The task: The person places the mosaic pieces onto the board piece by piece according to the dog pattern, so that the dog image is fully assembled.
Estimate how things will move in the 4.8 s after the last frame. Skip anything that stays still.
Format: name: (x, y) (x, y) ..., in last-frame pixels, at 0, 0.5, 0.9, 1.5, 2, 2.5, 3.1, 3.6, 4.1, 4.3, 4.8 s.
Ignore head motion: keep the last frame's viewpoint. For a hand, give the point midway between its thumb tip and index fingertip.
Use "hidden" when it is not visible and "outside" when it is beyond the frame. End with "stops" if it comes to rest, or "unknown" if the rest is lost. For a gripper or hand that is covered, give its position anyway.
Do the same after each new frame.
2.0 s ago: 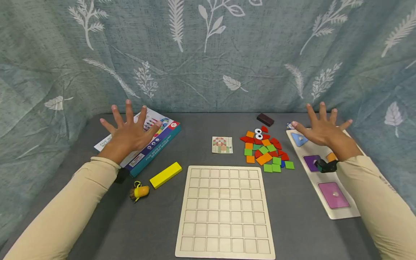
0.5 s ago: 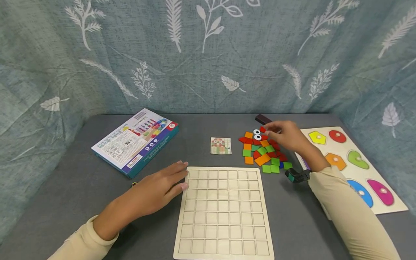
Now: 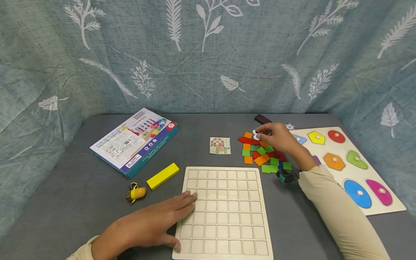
red quarter-circle tile: (242, 140) (242, 140) (242, 140) (241, 138) (243, 140) (241, 139) (237, 141) (228, 154) (219, 162) (215, 165) (207, 169)
left hand: (183, 222) (185, 231) stops
right hand: (247, 134) (238, 136) (233, 137) (232, 137) (232, 139) (231, 142) (228, 140) (219, 152) (210, 160) (206, 162) (198, 167)

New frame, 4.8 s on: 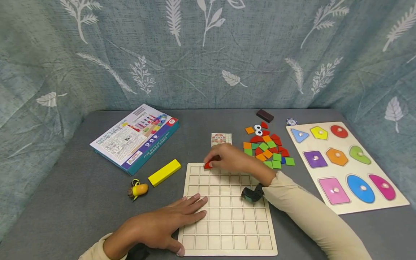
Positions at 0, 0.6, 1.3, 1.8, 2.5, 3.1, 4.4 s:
orange square tile: (247, 145) (247, 145) (247, 145) hidden hidden (246, 145) (231, 154)
right hand: (199, 164) (196, 169) (200, 161) (215, 145) (231, 140) (234, 144) (221, 151)

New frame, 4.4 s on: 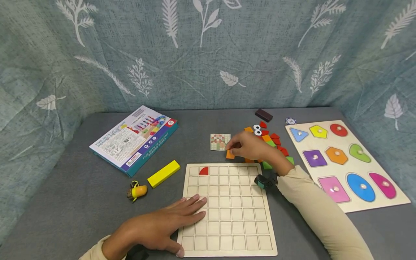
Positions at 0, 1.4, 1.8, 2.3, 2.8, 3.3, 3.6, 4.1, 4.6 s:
orange square tile: (230, 155) (213, 170) stops
right hand: (220, 151) (203, 166) (203, 167) (209, 161) (218, 149) (234, 136) (241, 131) (242, 137) (241, 138)

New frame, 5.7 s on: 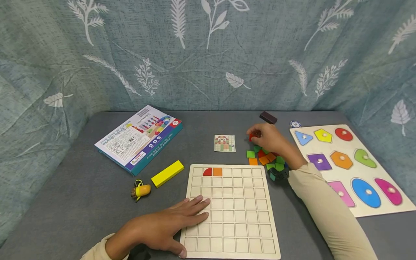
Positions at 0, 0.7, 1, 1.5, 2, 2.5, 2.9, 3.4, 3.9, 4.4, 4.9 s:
red quarter-circle tile: (252, 136) (242, 143) (238, 152) (231, 164) (227, 172) stops
right hand: (240, 136) (229, 144) (227, 150) (220, 163) (216, 168) (216, 168) (220, 160) (235, 149) (247, 148) stops

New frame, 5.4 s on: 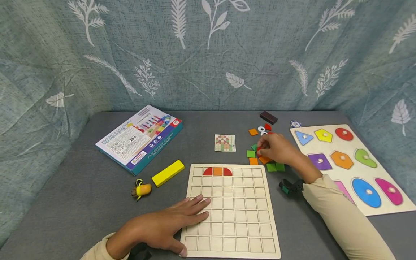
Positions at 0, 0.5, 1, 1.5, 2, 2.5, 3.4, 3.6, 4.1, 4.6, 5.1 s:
red quarter-circle tile: (259, 152) (252, 148) (237, 151) (215, 160) (199, 172) (196, 179) stops
right hand: (248, 150) (241, 148) (226, 151) (206, 159) (192, 170) (189, 177) (189, 176) (193, 167) (217, 145) (239, 132) (251, 129)

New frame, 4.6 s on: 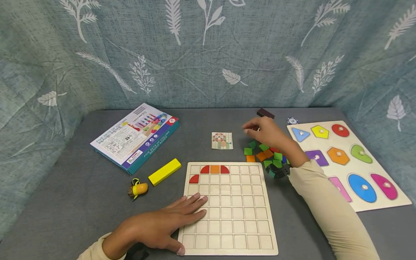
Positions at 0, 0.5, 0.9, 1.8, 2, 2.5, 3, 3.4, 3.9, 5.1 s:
round white eye tile: (261, 131) (261, 131) (261, 132) (259, 132) (259, 133) (248, 132) (237, 139) (224, 149) (213, 165) (203, 180)
right hand: (236, 130) (248, 127) (251, 130) (248, 132) (247, 131) (238, 131) (227, 138) (216, 149) (204, 163) (194, 177)

